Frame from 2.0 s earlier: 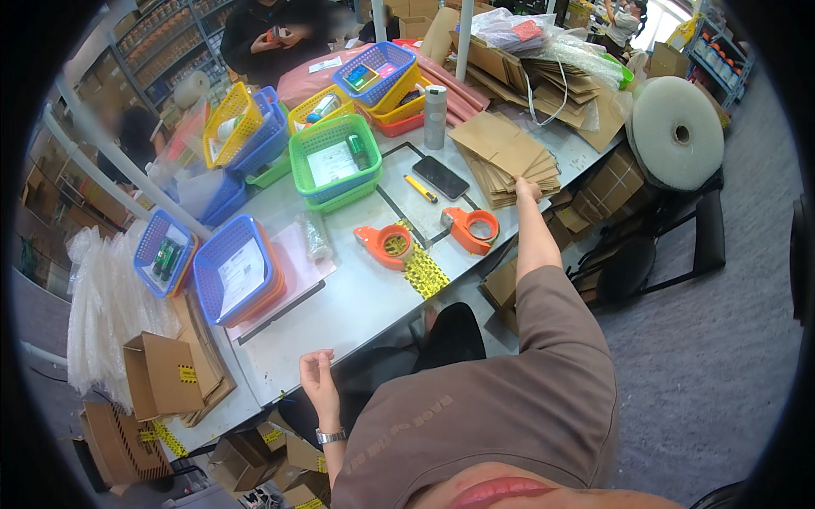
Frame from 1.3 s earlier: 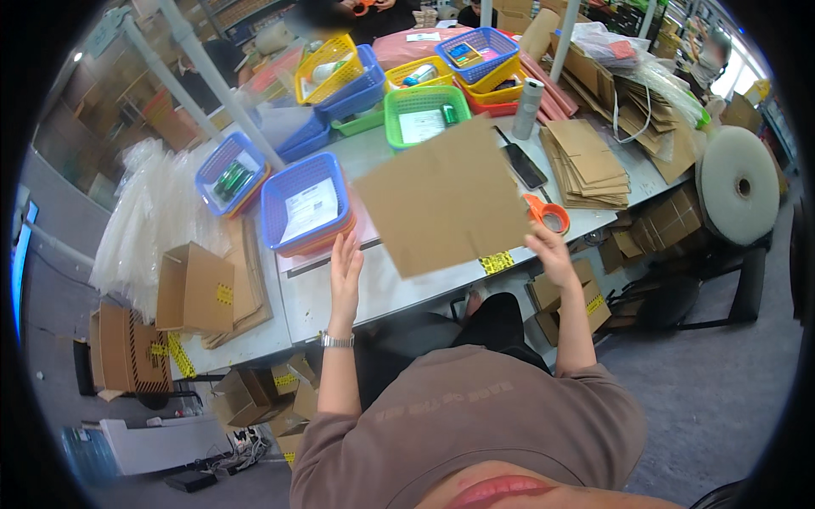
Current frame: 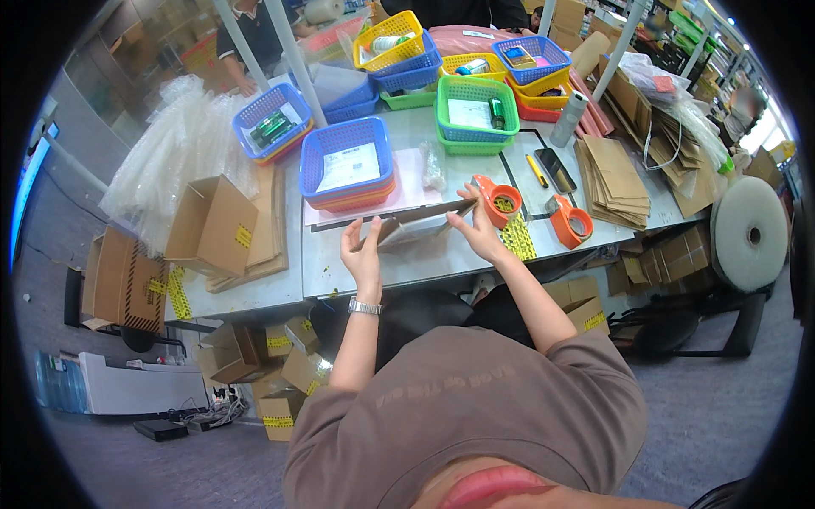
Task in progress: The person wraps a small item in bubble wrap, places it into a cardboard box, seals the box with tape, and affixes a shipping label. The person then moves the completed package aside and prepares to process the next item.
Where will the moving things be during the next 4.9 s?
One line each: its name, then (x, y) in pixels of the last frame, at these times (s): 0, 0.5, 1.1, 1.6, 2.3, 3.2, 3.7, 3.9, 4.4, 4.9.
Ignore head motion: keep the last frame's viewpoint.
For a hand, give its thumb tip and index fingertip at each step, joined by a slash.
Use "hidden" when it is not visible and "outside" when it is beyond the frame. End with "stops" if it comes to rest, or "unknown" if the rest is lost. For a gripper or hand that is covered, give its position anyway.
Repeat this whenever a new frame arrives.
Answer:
small brown cardboard box: (423, 219) (443, 228) (436, 237) (430, 243) (431, 238) (440, 237) (433, 240) (433, 240) (430, 253) (430, 253)
orange tape dispenser: (570, 223) (570, 223) (570, 223) (570, 223) (570, 223) (572, 219) (568, 201) (523, 179) (437, 206) (429, 210)
left hand: (376, 222)/(363, 220) (432, 267)/(416, 221) (420, 244)/(405, 231) (421, 237)/(383, 215) (424, 239)/(388, 210) (435, 262)/(439, 226) (430, 265)/(438, 228) (429, 266)/(438, 227) (372, 212)/(393, 202) (388, 215)/(365, 210)
right hand: (447, 219)/(465, 187) (463, 198)/(468, 184) (450, 227)/(450, 200) (445, 242)/(448, 198) (452, 246)/(449, 215) (552, 221)/(560, 207) (561, 219)/(580, 201) (529, 207)/(534, 172) (458, 223)/(437, 190) (452, 227)/(434, 193)

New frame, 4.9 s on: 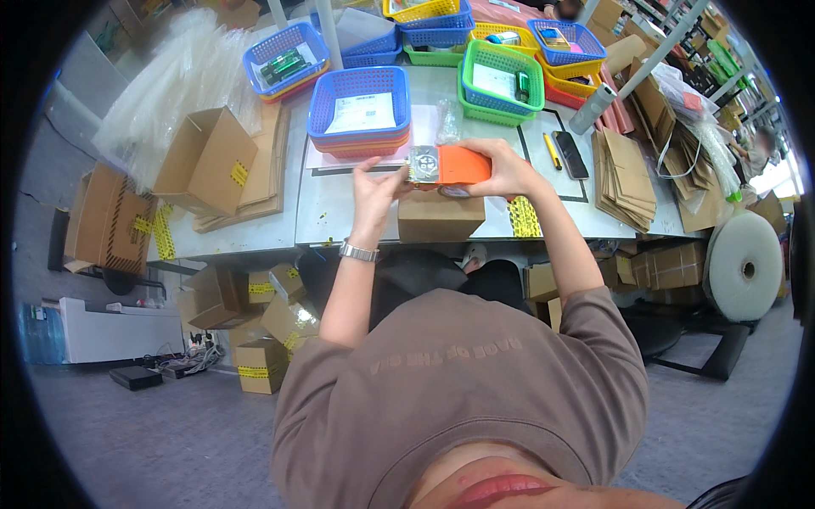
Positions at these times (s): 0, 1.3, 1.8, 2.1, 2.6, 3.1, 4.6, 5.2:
small brown cardboard box: (441, 213) (441, 213) (445, 213) (448, 216) (447, 202) (422, 189) stops
orange tape dispenser: (452, 167) (435, 177) (435, 176) (446, 176) (534, 190) (491, 229) (475, 224) (515, 224)
left hand: (401, 167)/(375, 158) (389, 201)/(381, 194) (410, 207)/(396, 165) (423, 212)/(413, 166) (424, 213)/(417, 169) (449, 223)/(453, 186) (427, 235)/(461, 197) (462, 226)/(451, 191)
right hand: (469, 189)/(455, 152) (455, 193)/(442, 160) (450, 194)/(439, 164) (471, 196)/(458, 165) (552, 210)/(536, 178) (498, 252)/(499, 216) (490, 236)/(472, 213) (515, 231)/(514, 203)

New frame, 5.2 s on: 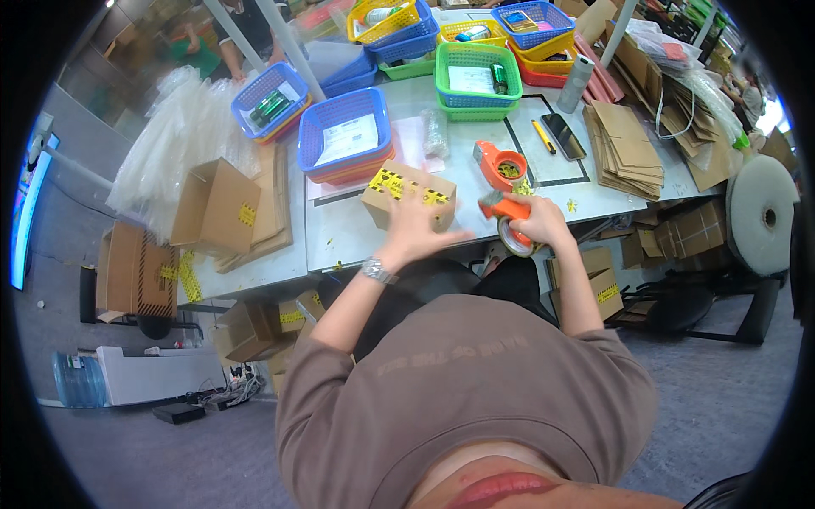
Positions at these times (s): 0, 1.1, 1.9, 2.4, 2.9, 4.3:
small brown cardboard box: (409, 197) (430, 198) (437, 206) stops
orange tape dispenser: (509, 219) (506, 192) (503, 208) (508, 216) (495, 220) (506, 253)
left hand: (457, 229)/(442, 197) (431, 237)/(423, 210) (413, 160)/(414, 171) (396, 164)/(390, 174) (413, 187)/(421, 191) (469, 198)/(459, 156)
right hand: (513, 226)/(509, 198) (521, 201)/(518, 155) (522, 236)/(500, 189) (515, 237)/(505, 196) (503, 241)/(494, 204) (512, 256)/(512, 247)

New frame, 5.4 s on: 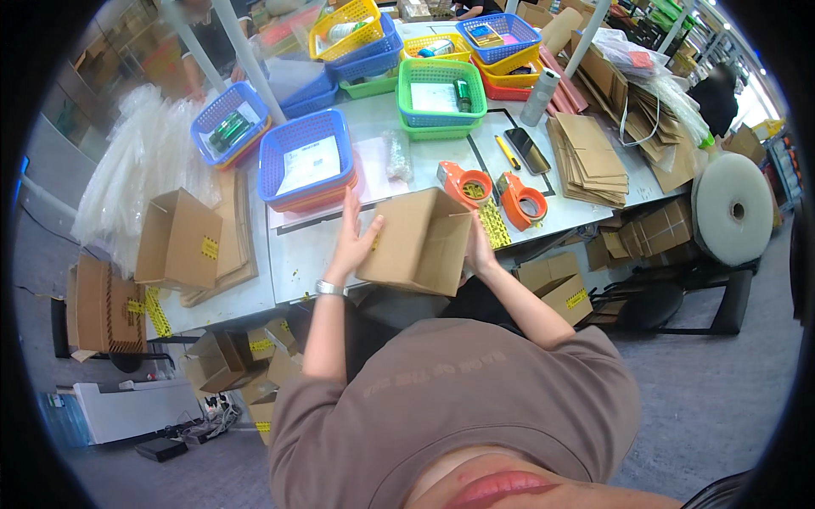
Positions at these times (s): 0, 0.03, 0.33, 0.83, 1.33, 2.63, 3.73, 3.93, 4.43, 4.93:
bubble-wrapped green item: (399, 155) (399, 155) (399, 155) (399, 151) (408, 207) (412, 236) stops
left hand: (385, 216)/(364, 191) (382, 220)/(361, 199) (365, 252)/(340, 231) (407, 269)/(410, 251) (423, 254)/(411, 235) (401, 257)/(391, 252) (298, 191)/(297, 181) (296, 184)/(295, 178) (395, 265)/(387, 238) (359, 240)/(354, 216)
right hand: (475, 211)/(460, 207) (464, 210)/(443, 209) (410, 180)/(409, 161) (400, 142)/(414, 149) (445, 243)/(437, 194) (443, 244)/(439, 220) (440, 237)/(434, 231) (452, 234)/(446, 227) (463, 219)/(463, 222) (452, 228)/(452, 182)

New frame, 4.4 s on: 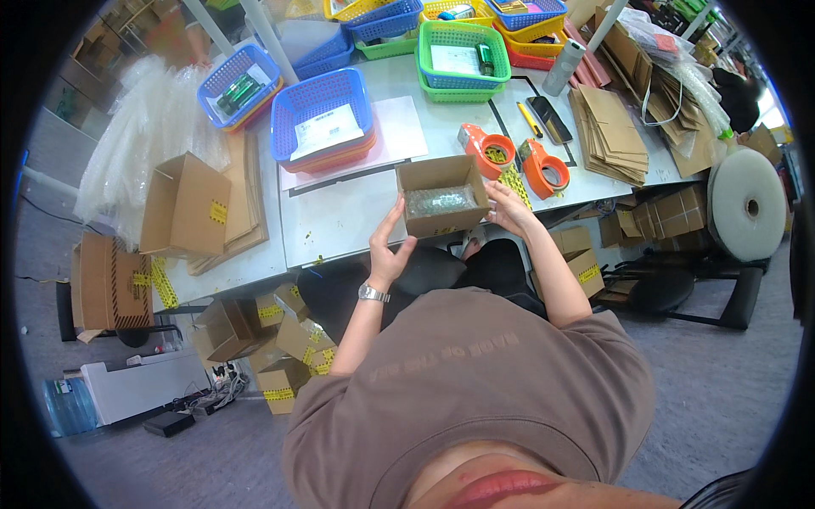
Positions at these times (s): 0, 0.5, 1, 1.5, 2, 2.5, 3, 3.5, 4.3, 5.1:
left hand: (415, 233)/(408, 204) (380, 205)/(375, 180) (412, 230)/(427, 194) (471, 344)/(447, 334) (447, 305)/(428, 301) (413, 149)/(438, 123) (465, 215)/(482, 157) (482, 356)/(508, 309) (454, 309)/(446, 288) (415, 205)/(400, 194)
right hand: (485, 188)/(484, 191) (478, 195)/(480, 148) (478, 316)/(433, 265) (510, 388)/(469, 399) (505, 352)/(457, 349) (561, 139)/(521, 78) (583, 134)/(547, 114) (456, 260)/(450, 259) (449, 282)/(462, 271) (471, 189)/(486, 166)

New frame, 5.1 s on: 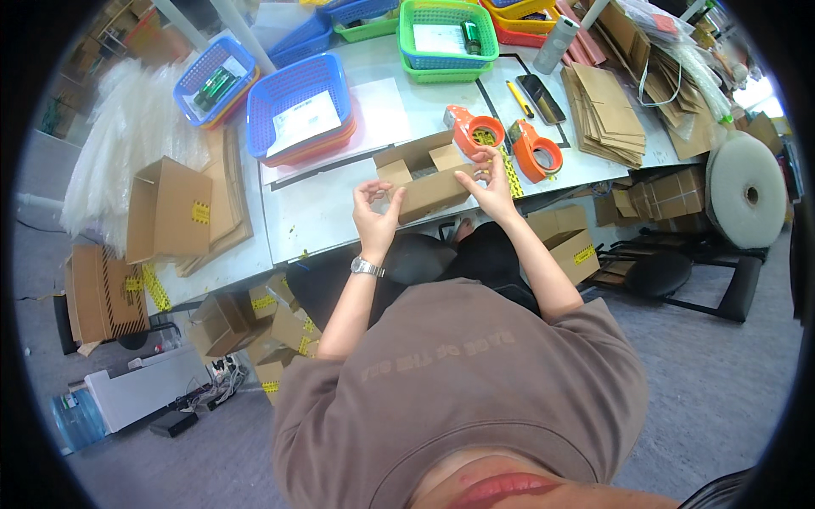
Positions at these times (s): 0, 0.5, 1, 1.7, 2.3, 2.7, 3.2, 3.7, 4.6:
small brown cardboard box: (424, 176) (421, 181) (419, 183) (428, 180) (420, 186) (419, 187) (420, 199) stops
orange tape dispenser: (535, 151) (535, 151) (535, 151) (535, 151) (535, 146) (472, 128) (417, 164) (415, 167) (397, 176)
left hand: (399, 194)/(383, 182) (390, 185)/(374, 162) (392, 184)/(374, 159) (425, 208)/(423, 170) (418, 213)/(418, 175) (420, 211)/(417, 174) (367, 159)/(384, 156) (357, 178)/(333, 174) (388, 196)/(371, 175)
right hand: (458, 175)/(474, 150) (428, 170)/(435, 133) (441, 197)/(440, 161) (466, 145)/(475, 129) (524, 165)/(546, 137) (493, 156)/(488, 112) (447, 178)/(426, 144) (445, 180)/(422, 146) (432, 181)/(416, 152)

